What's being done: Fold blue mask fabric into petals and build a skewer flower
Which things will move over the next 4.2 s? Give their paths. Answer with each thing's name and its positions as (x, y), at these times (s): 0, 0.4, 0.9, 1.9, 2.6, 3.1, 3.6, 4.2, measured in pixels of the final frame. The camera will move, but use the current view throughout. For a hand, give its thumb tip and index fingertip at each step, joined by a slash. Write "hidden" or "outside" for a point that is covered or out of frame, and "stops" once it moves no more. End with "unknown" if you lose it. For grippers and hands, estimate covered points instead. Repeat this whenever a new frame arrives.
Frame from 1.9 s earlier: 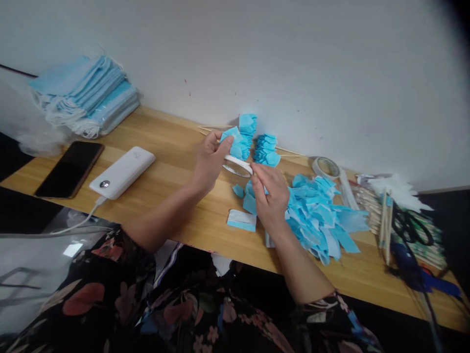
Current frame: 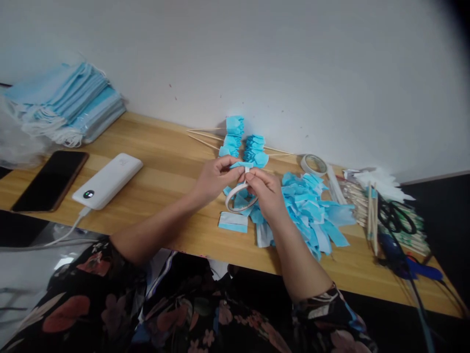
white tape roll: (241, 197) (241, 198) (240, 199) (229, 199) (248, 208) (252, 210) (269, 212) (271, 208)
small blue mask fabric piece: (242, 166) (244, 170) (239, 168) (230, 162) (242, 164) stops
left hand: (245, 170)/(242, 176) (247, 169)/(242, 178) (242, 166)/(236, 177) (236, 160)/(230, 164) (244, 161)/(239, 170) (245, 172)/(242, 168) (229, 167)/(241, 166) (241, 164)/(239, 168)
right hand: (244, 175)/(240, 185) (244, 174)/(242, 187) (250, 170)/(240, 191) (240, 174)/(233, 188) (242, 176)/(242, 197) (245, 173)/(247, 196) (249, 174)/(255, 195) (254, 164)/(257, 187)

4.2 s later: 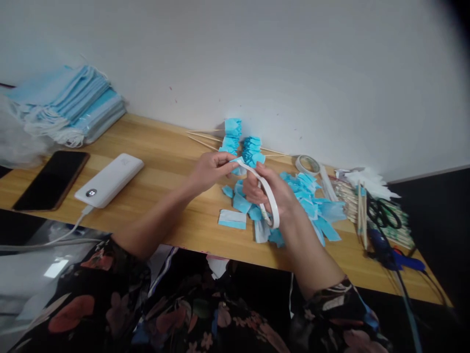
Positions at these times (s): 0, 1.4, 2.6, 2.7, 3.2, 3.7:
white tape roll: (269, 203) (262, 197) (251, 202) (251, 203) (246, 205) (229, 209)
right hand: (252, 162)/(255, 184) (249, 166)/(253, 178) (242, 167)/(244, 185) (241, 167)/(245, 185) (237, 170)/(239, 186) (228, 174)/(227, 191)

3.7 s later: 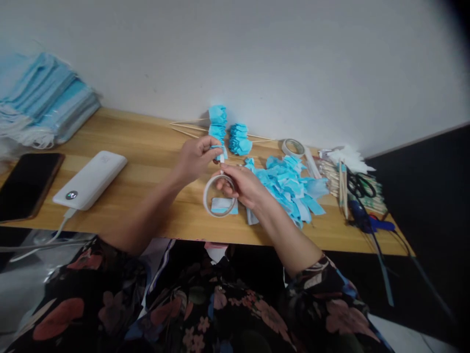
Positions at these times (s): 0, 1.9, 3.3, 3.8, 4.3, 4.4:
white tape roll: (220, 195) (212, 177) (212, 183) (211, 180) (214, 181) (215, 182)
small blue mask fabric piece: (220, 153) (213, 146) (224, 145) stops
black scissors: (360, 184) (390, 165) (253, 181) (254, 181) (258, 180) (258, 182)
left hand: (222, 151)/(219, 154) (222, 141)/(216, 146) (227, 151)/(232, 144) (229, 148)/(234, 140) (229, 150)/(232, 137) (228, 151)/(231, 137)
right hand: (215, 161)/(216, 178) (368, 177)/(350, 149) (257, 179)/(235, 181) (261, 177)/(235, 178) stops

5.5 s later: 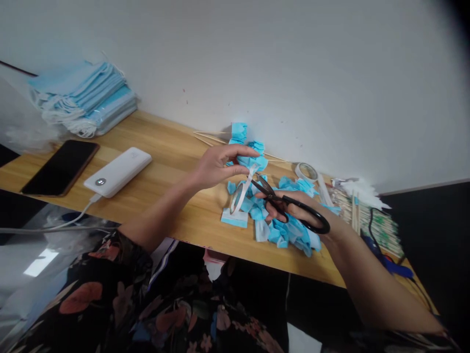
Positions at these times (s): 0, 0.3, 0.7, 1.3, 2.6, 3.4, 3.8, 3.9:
white tape roll: (239, 197) (239, 197) (228, 200) (233, 197) (235, 196) (232, 199) (229, 192) (230, 190)
small blue mask fabric piece: (250, 163) (253, 165) (249, 169) (252, 172) (249, 168) (246, 166) (242, 155) (243, 154)
black scissors: (285, 206) (289, 205) (282, 207) (290, 205) (279, 208) (272, 206) (250, 202) (251, 201)
left hand: (251, 173)/(258, 157) (251, 171)/(259, 164) (253, 171)/(249, 170) (255, 176)/(252, 172) (249, 167)/(248, 166) (252, 168)/(248, 162) (242, 149)/(241, 146) (242, 151)/(242, 144)
right hand: (286, 207)/(257, 200) (292, 206)/(259, 205) (293, 207)/(254, 207) (298, 207)/(262, 206) (262, 215)/(249, 196) (254, 215)/(248, 203) (257, 209)/(245, 187) (254, 208)/(245, 186)

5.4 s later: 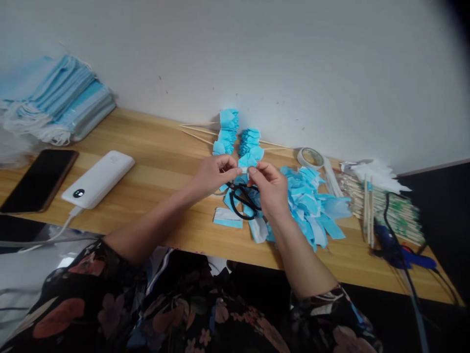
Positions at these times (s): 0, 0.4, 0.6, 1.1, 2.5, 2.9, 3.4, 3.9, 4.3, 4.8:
white tape roll: (222, 188) (222, 188) (222, 188) hidden (222, 183) (222, 176) (220, 173) (218, 169) (219, 170) (214, 157)
small blue mask fabric piece: (243, 171) (251, 175) (251, 174) (246, 170) (222, 151) (223, 148) (222, 143) (222, 137) (222, 136) (206, 126)
black scissors: (242, 199) (242, 199) (242, 199) (242, 199) (255, 196) (259, 204) (300, 242) (357, 236) (360, 256) (360, 256)
left hand: (243, 170)/(233, 174) (237, 167)/(239, 160) (238, 167)/(240, 162) (245, 174)/(242, 170) (223, 154)/(221, 157) (225, 154)/(222, 158) unknown
right hand: (248, 168)/(249, 169) (264, 173)/(256, 178) (263, 173)/(255, 177) (251, 174)/(249, 173) (252, 193)/(250, 178) (263, 191)/(250, 184) (287, 220)/(280, 195) (346, 223)/(352, 215) (227, 195)/(231, 153) (258, 193)/(255, 176)

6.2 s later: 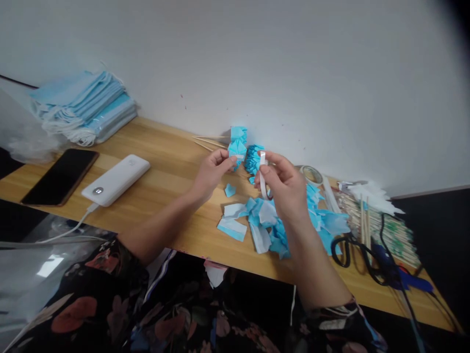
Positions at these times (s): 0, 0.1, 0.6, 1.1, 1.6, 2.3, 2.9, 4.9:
white tape roll: (264, 179) (272, 180) (274, 170) (271, 170) (270, 169) (269, 169) (268, 169) (216, 197)
small blue mask fabric piece: (237, 152) (238, 152) (249, 166) (250, 169) (250, 169) (250, 170) (248, 170) (191, 176)
left hand: (238, 157)/(232, 162) (240, 158)/(234, 162) (247, 166)/(238, 169) (249, 169)/(245, 169) (248, 170)/(243, 171) (253, 171)/(245, 170) (255, 176)/(243, 170) (189, 179)/(197, 168)
right hand: (259, 163)/(258, 156) (268, 161)/(265, 161) (268, 174)/(255, 161) (262, 174)/(251, 151) stops

